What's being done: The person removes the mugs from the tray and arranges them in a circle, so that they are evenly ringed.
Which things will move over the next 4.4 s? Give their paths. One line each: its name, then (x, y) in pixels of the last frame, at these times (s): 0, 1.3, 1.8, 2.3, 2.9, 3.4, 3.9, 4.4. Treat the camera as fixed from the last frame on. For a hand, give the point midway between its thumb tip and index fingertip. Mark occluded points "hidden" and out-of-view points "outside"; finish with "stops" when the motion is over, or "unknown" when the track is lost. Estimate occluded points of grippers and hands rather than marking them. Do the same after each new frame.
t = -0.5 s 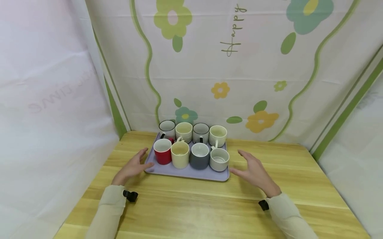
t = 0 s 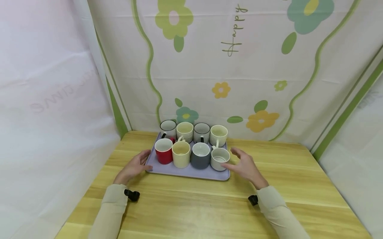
short white mug: (220, 159) (220, 159) (226, 156) (244, 151) (264, 142) (265, 143) stops
right hand: (227, 157) (221, 158) (229, 155) (247, 149) (266, 141) (267, 142) stops

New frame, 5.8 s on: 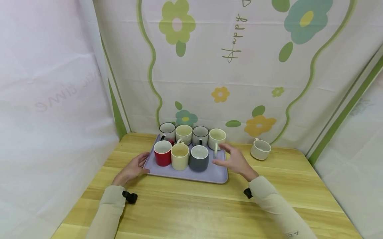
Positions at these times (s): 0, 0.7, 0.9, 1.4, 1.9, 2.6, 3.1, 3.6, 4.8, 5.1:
dark gray mug: (199, 159) (199, 159) (198, 158) (199, 159) (201, 162) (230, 163) (246, 161) (247, 160) (248, 155) (248, 155)
right hand: (216, 154) (200, 155) (199, 156) (199, 156) (201, 160) (232, 162) (250, 158) (251, 157) (256, 153) (252, 148)

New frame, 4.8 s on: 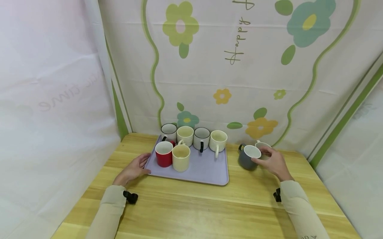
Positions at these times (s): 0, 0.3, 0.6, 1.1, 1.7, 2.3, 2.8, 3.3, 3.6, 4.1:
pale yellow mug: (181, 158) (181, 158) (181, 158) (181, 158) (181, 158) (181, 158) (186, 161) (210, 169) (240, 177) (277, 179)
right hand: (257, 155) (254, 150) (239, 150) (201, 152) (182, 154) (180, 155) (185, 158) (211, 166) (242, 174) (280, 175)

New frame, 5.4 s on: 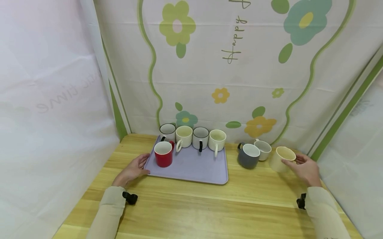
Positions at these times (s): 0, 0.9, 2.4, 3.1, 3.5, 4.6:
red mug: (163, 154) (163, 154) (163, 154) (163, 154) (164, 159) (217, 177)
right hand: (291, 159) (290, 151) (171, 150) (162, 150) (162, 155) (218, 174)

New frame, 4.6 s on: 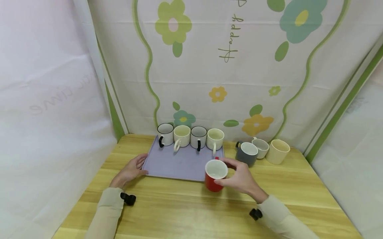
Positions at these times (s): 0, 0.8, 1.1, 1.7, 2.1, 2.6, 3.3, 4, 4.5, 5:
red mug: (215, 175) (286, 175) (295, 169) (296, 165) (295, 164) stops
right hand: (217, 172) (293, 172) (303, 166) (304, 163) (303, 163) (302, 163) (278, 150) (223, 154) (215, 149) (214, 147)

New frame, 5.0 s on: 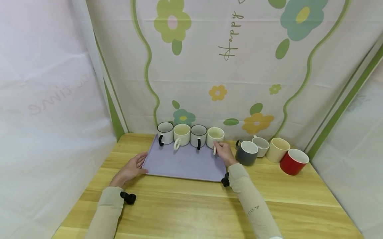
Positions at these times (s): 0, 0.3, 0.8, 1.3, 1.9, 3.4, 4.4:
wide cream mug with loop handle: (215, 138) (215, 140) (213, 148) (230, 156) (283, 173) (300, 178) (298, 180)
right hand: (214, 146) (217, 147) (224, 154) (248, 162) (307, 179) (321, 187) (269, 155)

